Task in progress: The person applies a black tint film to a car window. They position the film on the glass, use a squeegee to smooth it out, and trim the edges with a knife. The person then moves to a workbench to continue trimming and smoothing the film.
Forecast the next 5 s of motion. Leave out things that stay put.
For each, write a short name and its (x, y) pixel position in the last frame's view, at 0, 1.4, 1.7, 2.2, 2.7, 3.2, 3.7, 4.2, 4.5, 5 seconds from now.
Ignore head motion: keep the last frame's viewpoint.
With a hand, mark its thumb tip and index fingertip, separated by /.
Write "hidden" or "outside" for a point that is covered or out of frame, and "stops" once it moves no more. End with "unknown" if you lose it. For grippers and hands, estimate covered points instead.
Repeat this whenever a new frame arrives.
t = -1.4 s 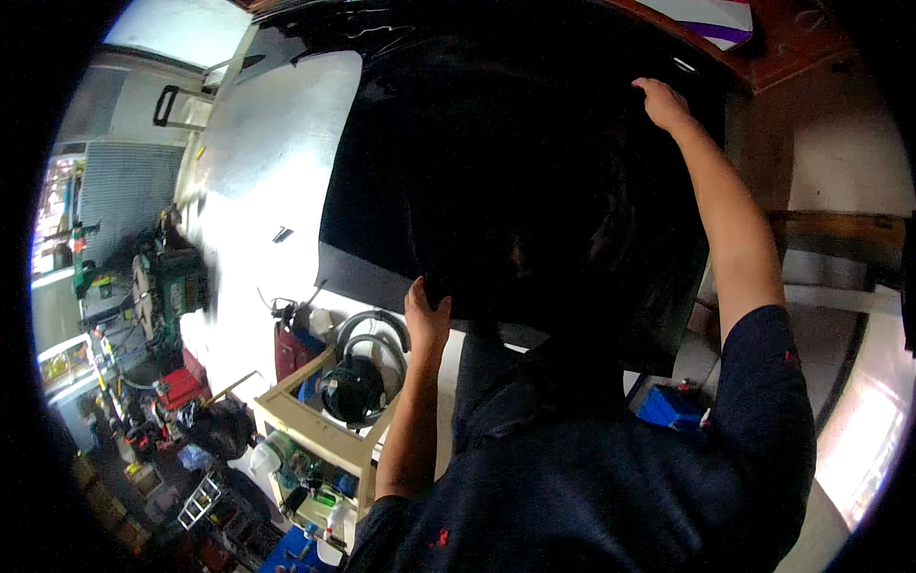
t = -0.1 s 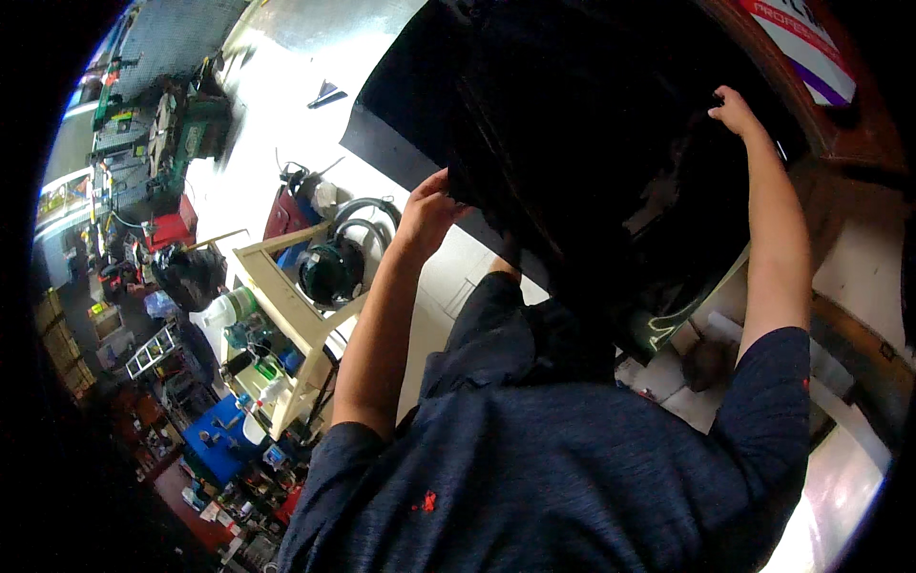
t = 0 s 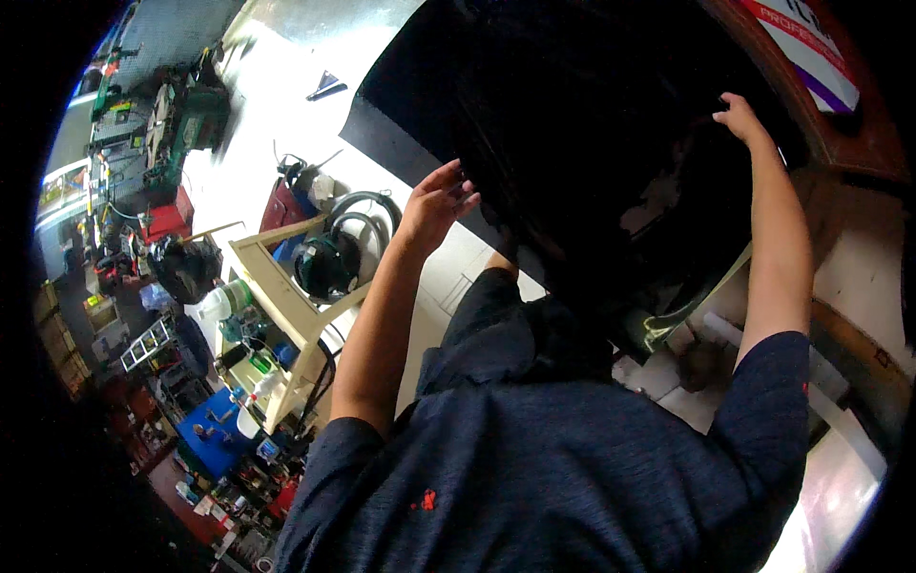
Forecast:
black tint film sheet: (587, 150) (603, 142) (602, 143) (603, 137) (608, 121) (626, 148) (621, 140) (616, 141) (602, 133) (570, 107)
slim utility knife: hidden hidden hidden (804, 132) (822, 178) (829, 221) (856, 230) (863, 236) (841, 242) (780, 111)
left hand: (454, 195)/(462, 164) (449, 191)/(448, 186) (446, 192)/(447, 187) (439, 203)/(444, 195) (434, 207)/(448, 195) (469, 172)/(466, 162) (438, 181)/(438, 182) (403, 124)/(401, 122) (389, 58)/(391, 55) (397, 134)/(399, 136)
right hand: (716, 115)/(721, 93) (747, 109)/(749, 107) (759, 113)/(762, 111) (788, 120)/(788, 112) (815, 149)/(817, 144) (813, 187)/(816, 174) (847, 189)/(849, 177) (858, 205)/(858, 195) (838, 214)/(839, 210) (760, 101)/(762, 101)

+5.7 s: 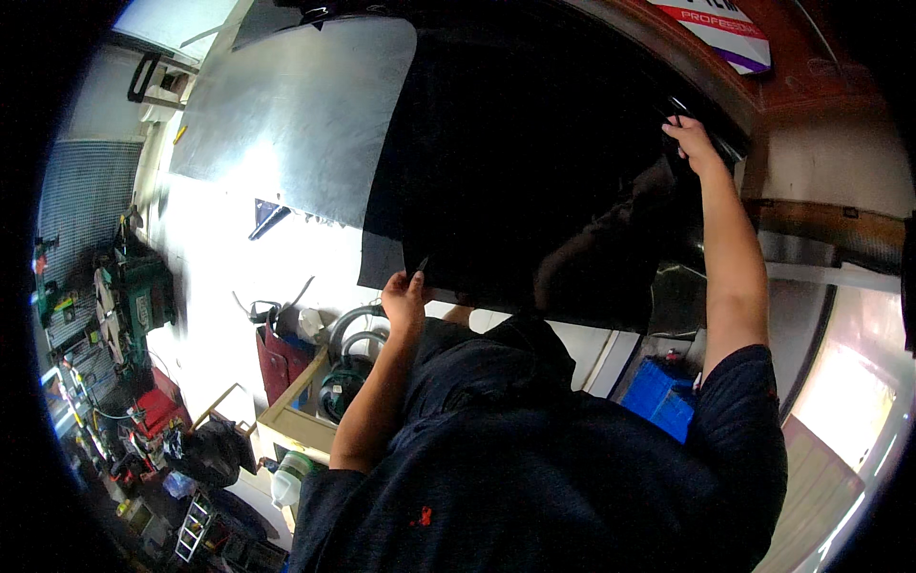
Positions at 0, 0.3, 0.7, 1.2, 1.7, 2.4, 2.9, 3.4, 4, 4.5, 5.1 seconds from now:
black tint film sheet: (537, 179) (532, 178) (532, 188) (529, 192) (541, 202) (553, 187) (512, 170) stops
slim utility knife: (677, 123) (674, 119) (658, 117) (674, 199) (634, 353) (615, 347) (573, 393) (523, 284) (568, 319) (475, 53) (438, 49)
left hand: (419, 272)/(417, 275) (417, 273)/(413, 275) (416, 274)/(412, 275) (396, 282)/(388, 278) (394, 272)/(397, 271) (394, 262)/(393, 265) (409, 289)/(414, 281) (331, 277)/(337, 275) (390, 171)/(388, 143) (428, 108)/(425, 73) (428, 110)/(426, 75)
right hand: (664, 123)/(666, 123) (659, 120)/(662, 119) (646, 122)/(650, 119) (664, 203)/(665, 199) (636, 333)/(635, 333) (630, 328)/(629, 326) (590, 365)/(588, 362) (508, 286)/(511, 275) (565, 321)/(570, 308) (482, 59)/(480, 51) (451, 48)/(449, 45)

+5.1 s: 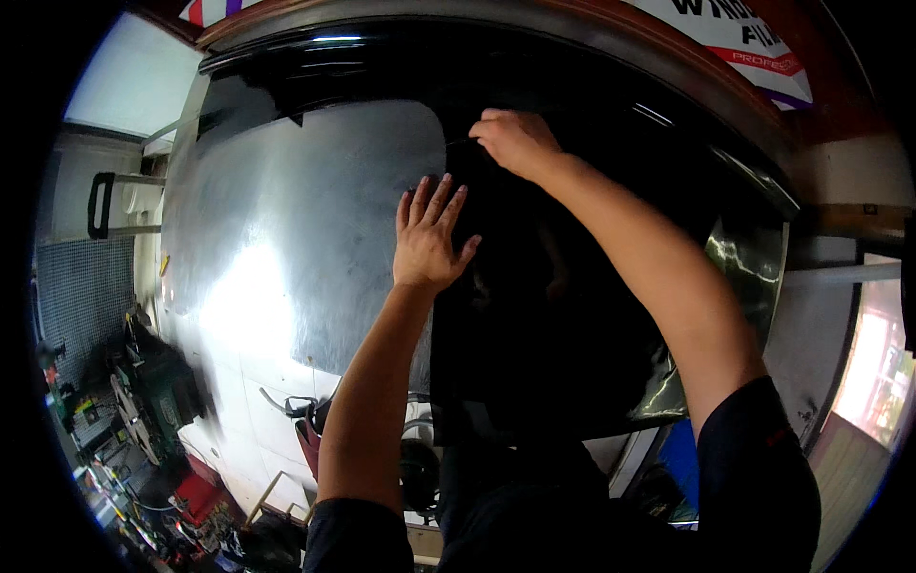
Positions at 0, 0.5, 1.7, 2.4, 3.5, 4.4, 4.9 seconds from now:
black tint film sheet: (558, 279) (558, 279) (558, 279) (558, 279) (558, 279) (558, 279) (616, 294)
slim utility knife: (467, 139) (452, 143) (663, 159) (731, 236) (673, 453) (712, 402) (728, 401)
left hand: (475, 234)/(463, 186) (468, 234)/(458, 187) (460, 233)/(452, 188) (463, 234)/(452, 187) (437, 210)/(431, 175) (626, 442)/(652, 409) (681, 402)/(697, 389)
right hand: (485, 138)/(480, 132) (476, 144)/(475, 141) (673, 167)/(666, 157) (736, 239)/(734, 231) (669, 455)/(667, 456) (713, 396)/(710, 397) (720, 408)/(720, 404)

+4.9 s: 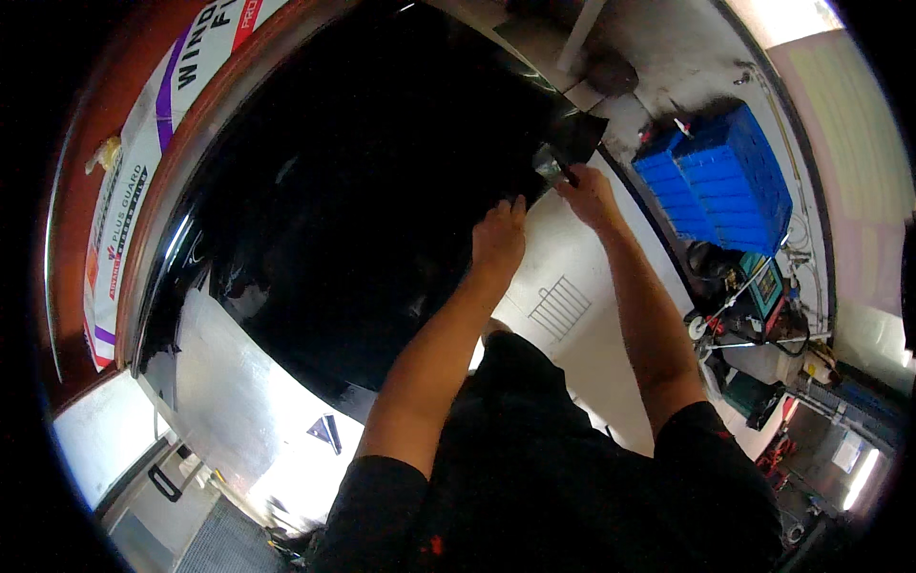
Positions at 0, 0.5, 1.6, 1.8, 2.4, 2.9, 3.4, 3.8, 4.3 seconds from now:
black tint film sheet: (379, 222) (383, 243) (389, 238) (384, 235) (405, 253) (565, 333) (147, 300) (259, 414) (294, 351)
slim utility knife: (563, 169) (543, 173) hidden hidden hidden hidden hidden (272, 485) (341, 408)
left hand: (512, 224)/(514, 198) (524, 224)/(526, 208) (532, 231)/(535, 212) (530, 252)/(530, 226) (519, 536)/(522, 520) outside unknown
right hand: (559, 184)/(561, 180) (554, 169)/(544, 162) (576, 166)/(572, 167) (535, 110)/(520, 113) (349, 94)/(362, 94) (400, 292)/(415, 273) (283, 94)/(293, 106) (276, 485)/(268, 463) (341, 421)/(338, 412)

